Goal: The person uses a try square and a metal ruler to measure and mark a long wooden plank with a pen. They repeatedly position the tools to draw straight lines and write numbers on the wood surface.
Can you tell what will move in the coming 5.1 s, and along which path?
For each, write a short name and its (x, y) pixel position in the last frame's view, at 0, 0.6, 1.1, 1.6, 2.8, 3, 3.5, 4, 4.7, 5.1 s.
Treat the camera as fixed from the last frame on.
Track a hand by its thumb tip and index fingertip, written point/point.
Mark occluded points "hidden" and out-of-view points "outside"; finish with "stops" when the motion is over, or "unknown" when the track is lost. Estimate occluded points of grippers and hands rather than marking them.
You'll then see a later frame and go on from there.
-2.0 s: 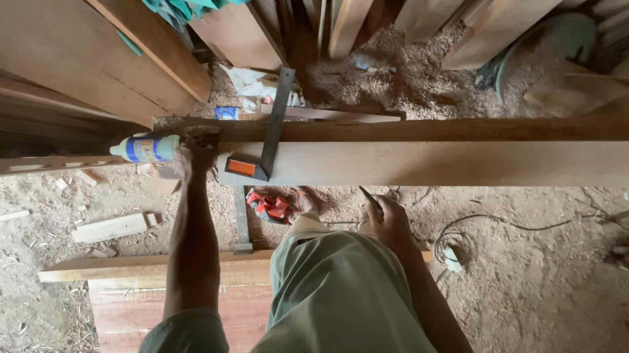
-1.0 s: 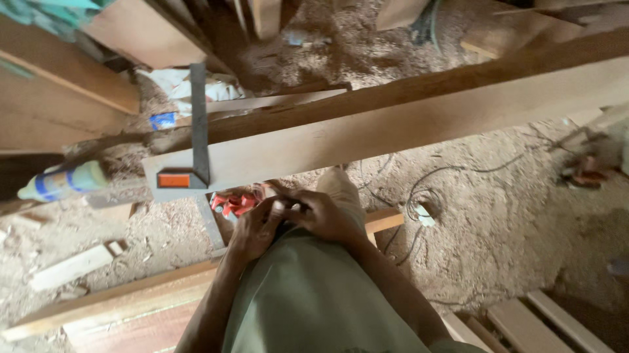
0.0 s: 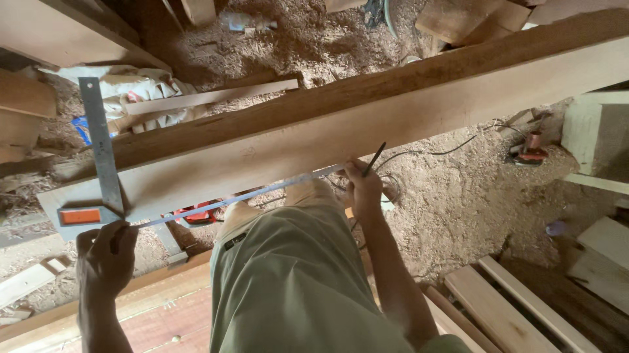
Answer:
red and black tape measure: (118, 235) (117, 221) (117, 219) (118, 220) (133, 214) (135, 213) (138, 209) (134, 209) (145, 202) (142, 205)
black pen: (374, 159) (351, 165) (352, 163) (347, 157) (345, 150) (345, 149) (347, 148) (346, 147) (356, 141) (325, 149)
left hand: (133, 234)/(123, 227) (124, 226)/(123, 228) (124, 226)/(122, 228) (128, 223)/(124, 220) (143, 207)/(133, 207) (143, 204)/(133, 207) (147, 201)/(135, 202) (145, 203)/(132, 201) (158, 192)/(149, 199) (157, 193)/(145, 199)
right hand: (349, 165)/(347, 160) (328, 167)/(326, 167) (327, 166)/(326, 166) (323, 167)/(324, 168) (322, 160)/(325, 156) (321, 158)/(324, 155) (325, 158)/(328, 156) (324, 158)/(326, 155) (336, 150)/(337, 147) (324, 155)/(331, 146)

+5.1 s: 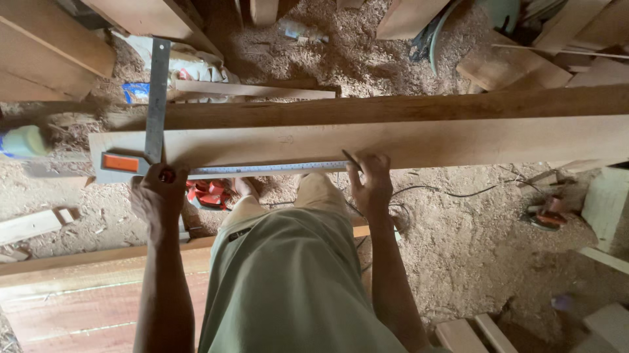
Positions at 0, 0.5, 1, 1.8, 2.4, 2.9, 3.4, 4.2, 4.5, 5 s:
red and black tape measure: (167, 176) (183, 188) (191, 189) (198, 184) (163, 187) (164, 182) (170, 177) (167, 182) (164, 185) (165, 175)
black pen: (352, 160) (367, 178) (370, 166) (372, 164) (378, 156) (384, 150) (386, 147) (376, 155) (382, 153) (417, 131)
left hand: (181, 170)/(169, 173) (205, 183)/(184, 186) (208, 185)/(197, 183) (209, 178)/(204, 176) (172, 179)/(168, 184) (172, 174)/(167, 175) (176, 172)/(169, 173) (169, 173)/(171, 175) (169, 176)/(168, 176) (172, 168)/(168, 172)
right hand: (350, 166)/(358, 158) (358, 172)/(365, 174) (360, 166)/(368, 168) (360, 164)/(370, 166) (365, 164)/(373, 156) (367, 160)/(377, 159) (370, 159)/(380, 158) (367, 165)/(377, 162) (368, 164)/(376, 161) (409, 137)/(417, 144)

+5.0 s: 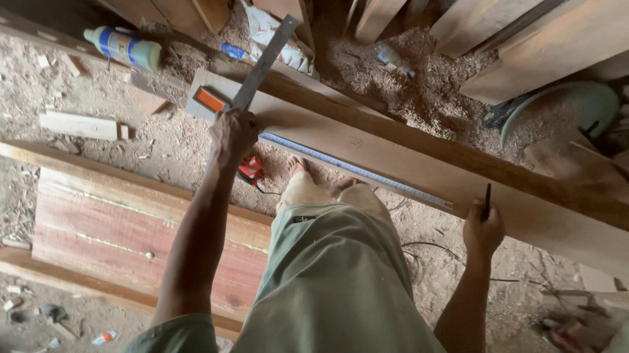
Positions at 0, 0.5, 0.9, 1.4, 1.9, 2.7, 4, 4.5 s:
red and black tape measure: (250, 126) (254, 122) (249, 127) (251, 125) (251, 124) (251, 121) (258, 118) (259, 117)
black pen: (487, 200) (497, 196) (488, 196) (488, 189) (489, 195) (490, 197) (511, 204) (301, 183)
left hand: (258, 124)/(253, 126) (259, 119)/(256, 122) (251, 119)/(252, 121) (247, 115)/(249, 124) (251, 114)/(250, 124) (254, 115)/(255, 117) (256, 106)/(253, 117) (257, 110)/(259, 116)
right hand: (478, 202)/(481, 212) (485, 200)/(487, 205) (476, 198)/(481, 206) (477, 192)/(484, 201) (477, 197)/(483, 206) (477, 199)/(482, 206) (495, 197)/(493, 205) (307, 182)/(316, 152)

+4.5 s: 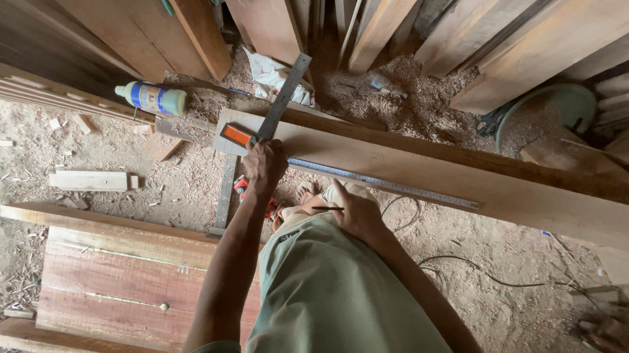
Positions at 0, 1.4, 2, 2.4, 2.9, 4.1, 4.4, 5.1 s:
black pen: (327, 208) (311, 211) (310, 206) (309, 204) (306, 202) (309, 201) stops
right hand: (332, 206)/(337, 177) (324, 206)/(328, 173) (327, 203)/(329, 170) (324, 204)/(326, 168) (320, 201)/(322, 166) (327, 202)/(322, 166) stops

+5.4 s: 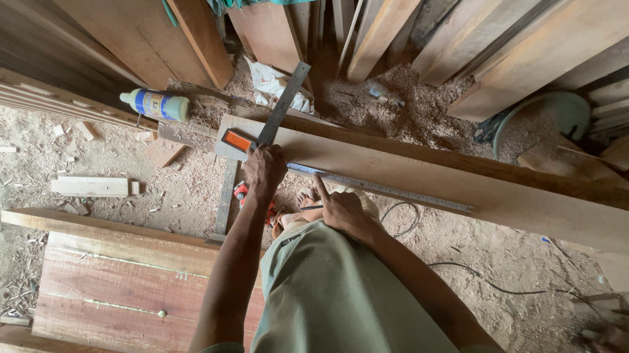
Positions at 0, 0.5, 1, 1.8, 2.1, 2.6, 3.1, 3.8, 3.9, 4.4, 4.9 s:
black pen: (312, 207) (312, 207) (312, 207) (311, 199) (313, 194) stops
right hand: (329, 207)/(323, 172) (328, 208)/(321, 172) (329, 208)/(321, 172) (326, 198)/(318, 172) (330, 194)/(320, 172) (330, 193)/(318, 171) stops

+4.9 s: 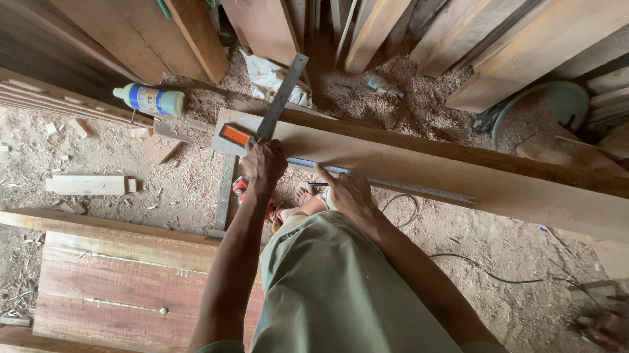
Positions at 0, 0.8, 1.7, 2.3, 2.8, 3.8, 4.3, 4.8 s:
try square with orange handle: (272, 116) (272, 116) (272, 116) (293, 134) (408, 259) (399, 264) (387, 253) (358, 208)
red and black tape measure: (277, 154) (281, 154) (239, 245) (237, 199) (235, 150) (250, 145) stops
black pen: (317, 184) (334, 180) (281, 171) (255, 175) (347, 242) (338, 253) (354, 262) (455, 246)
left hand: (276, 147)/(277, 151) (280, 145)/(274, 151) (236, 228)/(242, 229) (233, 244)/(233, 238) (242, 146)/(239, 133) (339, 232)/(344, 225) (342, 229)/(344, 225) (333, 186)/(330, 178)
right hand: (336, 184)/(321, 163) (345, 187)/(341, 161) (299, 178)/(295, 164) (271, 174)/(259, 149) (352, 247)/(362, 220) (356, 243)/(360, 222) (371, 265)/(379, 233) (454, 240)/(466, 227)

